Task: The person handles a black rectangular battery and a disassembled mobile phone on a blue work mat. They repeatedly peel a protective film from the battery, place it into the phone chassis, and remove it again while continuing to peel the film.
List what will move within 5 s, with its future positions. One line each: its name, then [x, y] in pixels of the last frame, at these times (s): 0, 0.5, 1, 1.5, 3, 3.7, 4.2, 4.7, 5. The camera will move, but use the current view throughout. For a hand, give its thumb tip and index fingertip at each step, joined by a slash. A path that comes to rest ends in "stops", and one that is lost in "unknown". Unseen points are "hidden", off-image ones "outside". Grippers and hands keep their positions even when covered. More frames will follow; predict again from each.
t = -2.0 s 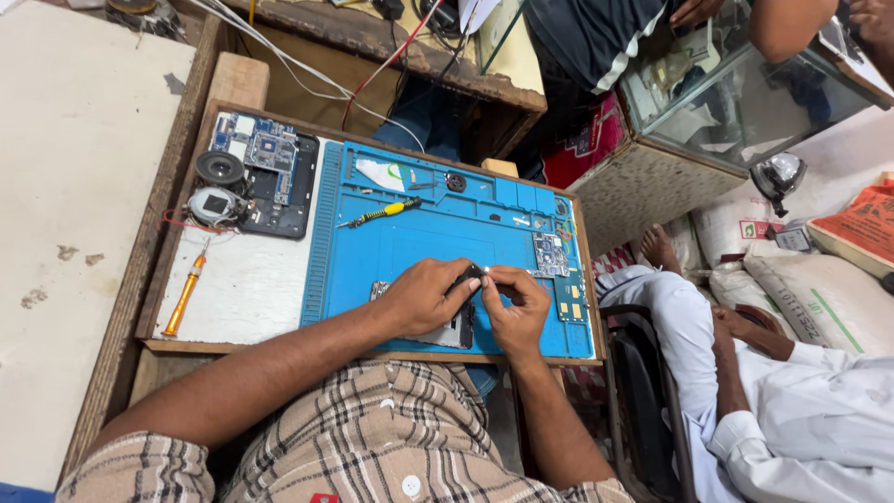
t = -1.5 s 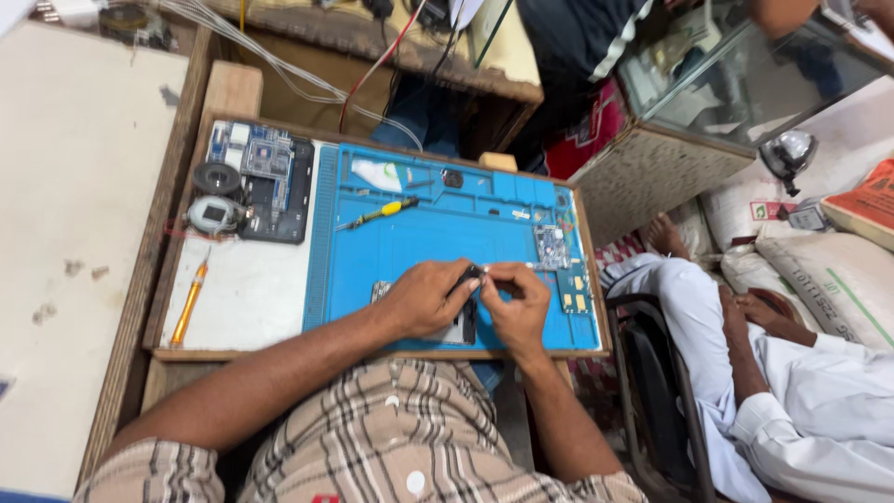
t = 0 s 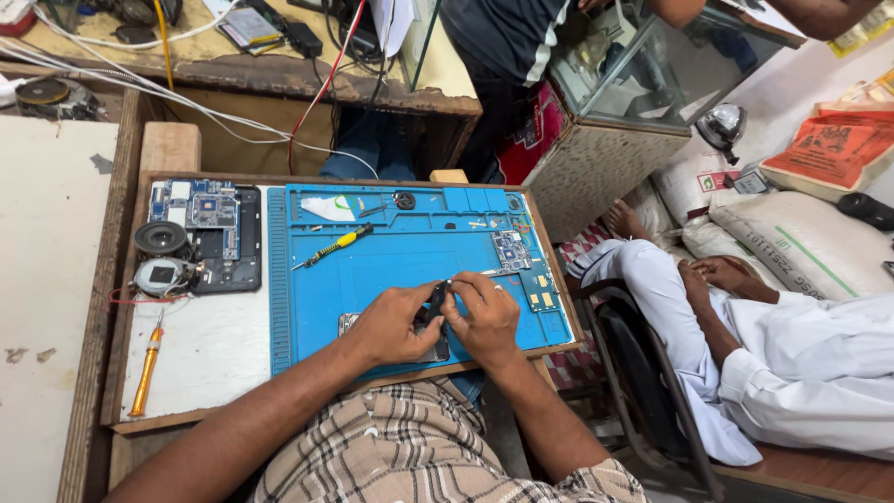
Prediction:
left hand: [439, 322]/[445, 286] [432, 336]/[440, 307] [436, 332]/[437, 311] [430, 338]/[436, 305] [436, 330]/[440, 304] [437, 330]/[444, 294] [435, 323]/[446, 285] [435, 321]/[442, 291] [434, 320]/[441, 291]

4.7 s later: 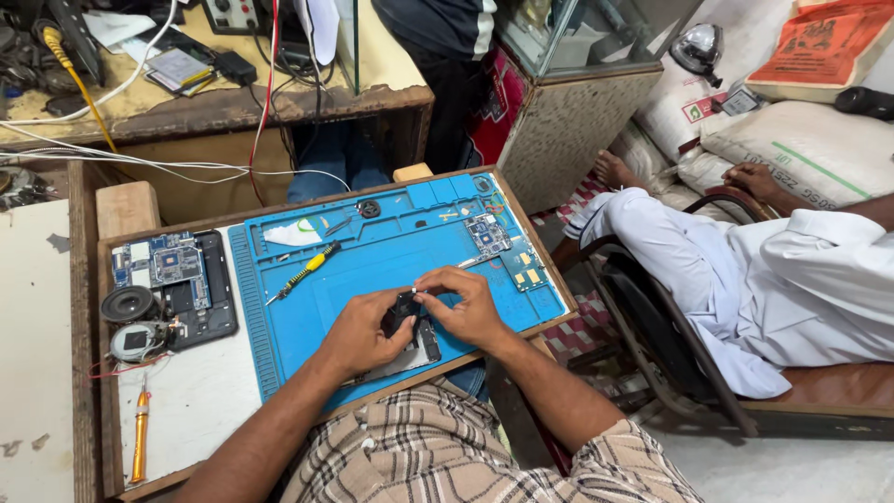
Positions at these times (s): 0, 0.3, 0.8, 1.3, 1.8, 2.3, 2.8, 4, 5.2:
black rectangular phone battery: [401, 313] [398, 313] [398, 314] [399, 316] [381, 306] [393, 306] stops
left hand: [410, 323]/[412, 292] [409, 322]/[410, 293] [405, 326]/[410, 295] [405, 318]/[401, 308] [393, 311]/[391, 291] [407, 314]/[399, 298] [411, 321]/[407, 279] [404, 328]/[404, 284] [383, 305]/[383, 307]

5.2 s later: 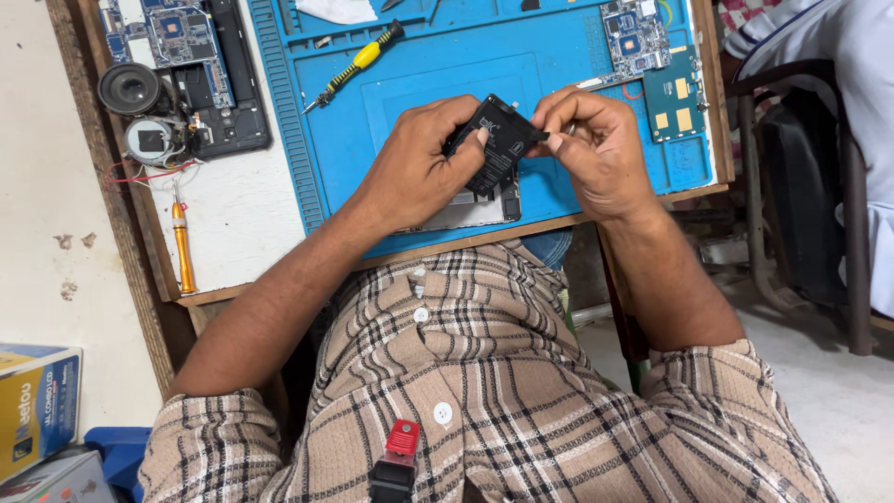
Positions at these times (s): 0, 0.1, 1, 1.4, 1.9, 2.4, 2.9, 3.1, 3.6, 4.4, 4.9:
black rectangular phone battery: [497, 142] [499, 138] [504, 136] [502, 134] [505, 142] [504, 142] [497, 132] [498, 130] [484, 143] [452, 136] [458, 130]
left hand: [483, 136]/[481, 136] [482, 133]/[486, 130] [487, 134]/[494, 131] [482, 133]/[502, 121] [488, 142]/[487, 141] [487, 141]/[492, 133] [482, 134]/[494, 120] [484, 137]/[490, 127] [473, 123]/[511, 100] [464, 122]/[533, 106] [460, 111]/[510, 101]
right hand: [549, 138]/[549, 136] [551, 134]/[552, 131] [545, 135]/[549, 125] [585, 105]/[610, 63] [544, 123]/[552, 104] [527, 141]/[579, 88] [528, 127]/[532, 103] [528, 128]/[526, 102] [482, 215]/[515, 143] [455, 217]/[448, 187] [460, 217]/[454, 183]

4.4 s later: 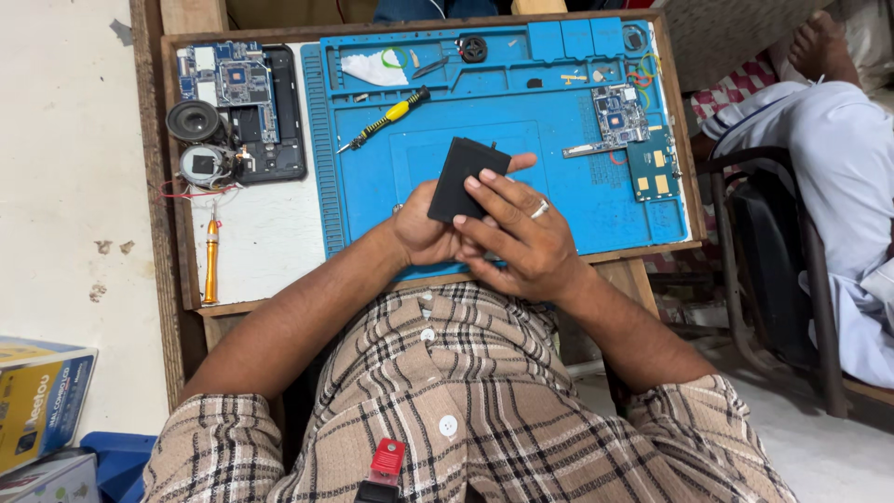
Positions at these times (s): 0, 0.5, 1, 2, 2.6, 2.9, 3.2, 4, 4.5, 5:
black rectangular phone battery: [467, 182] [470, 179] [488, 173] [471, 168] stops
left hand: [478, 171]/[532, 163] [471, 166]/[511, 162] [481, 163]/[472, 114] [476, 152]/[468, 139] [478, 156]/[467, 140] [478, 156]/[467, 143] [479, 157]/[468, 142] [479, 161]/[466, 150] [478, 154]/[465, 146] [475, 151]/[466, 143]
right hand: [465, 249]/[462, 221] [470, 249]/[467, 218] [551, 196]/[559, 191] [539, 187]/[543, 192] [535, 182]/[541, 185] [535, 182]/[539, 186] [533, 182]/[539, 185] [571, 174]/[582, 171] [545, 168]/[552, 161] [591, 154]/[600, 140]

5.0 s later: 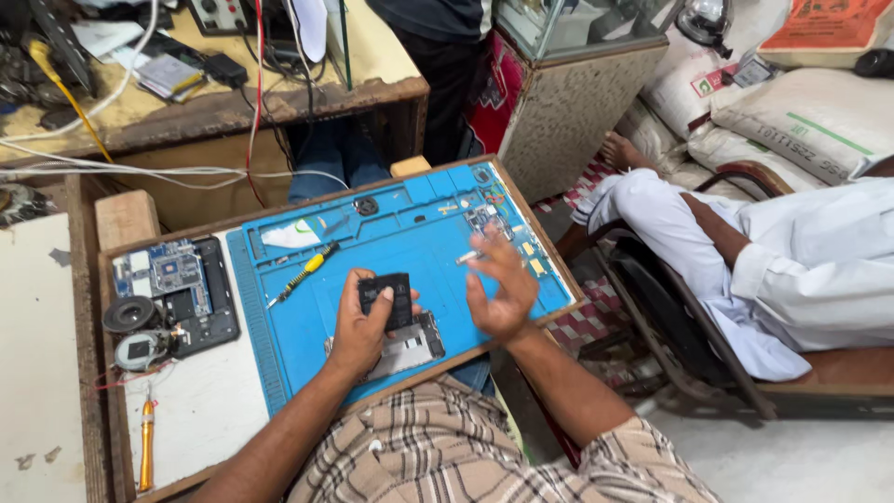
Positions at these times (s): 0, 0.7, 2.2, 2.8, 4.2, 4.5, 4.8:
black rectangular phone battery: [387, 300] [380, 301] [408, 316] [414, 316] [403, 312] [403, 311] [408, 318]
left hand: [388, 289]/[379, 285] [391, 290]/[377, 262] [415, 315]/[422, 284] [424, 336]/[415, 277] [427, 326]/[419, 297] [410, 331]/[426, 301] [402, 314]/[427, 304]
right hand: [467, 269]/[468, 258] [441, 285]/[438, 270] [416, 302]/[426, 289] [426, 293]/[427, 285] [439, 288]/[438, 291] stops

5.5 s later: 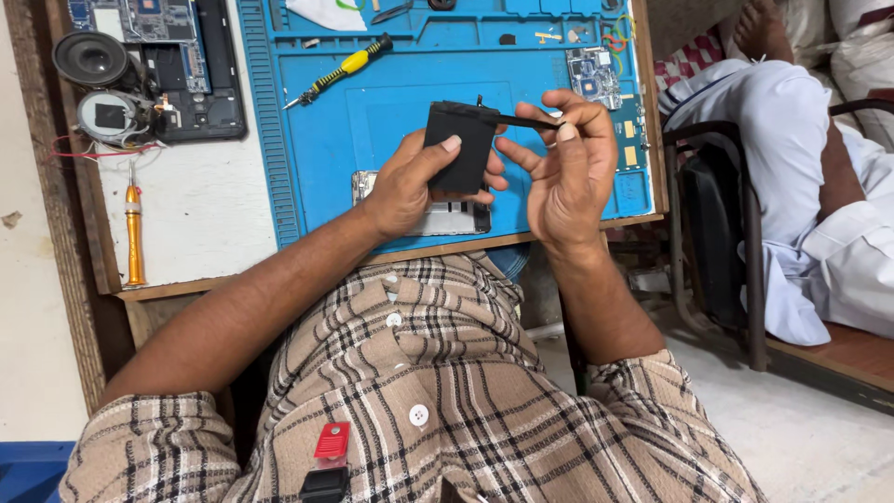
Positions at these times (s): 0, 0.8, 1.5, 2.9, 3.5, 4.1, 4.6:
thin black film strip: [522, 122] [539, 115] [529, 121] [523, 120] [551, 118] [548, 115] [521, 127]
left hand: [455, 136]/[492, 137] [454, 134]/[475, 122] [448, 119]/[461, 113] [441, 132]/[496, 123] [447, 135]/[494, 116] [465, 142]/[484, 121] [473, 146]/[494, 123]
right hand: [566, 126]/[560, 125] [603, 117]/[595, 117] [588, 120]/[584, 123] [577, 127]/[573, 127] [583, 129]/[582, 128] [570, 121]/[567, 121] [537, 130]/[535, 128]

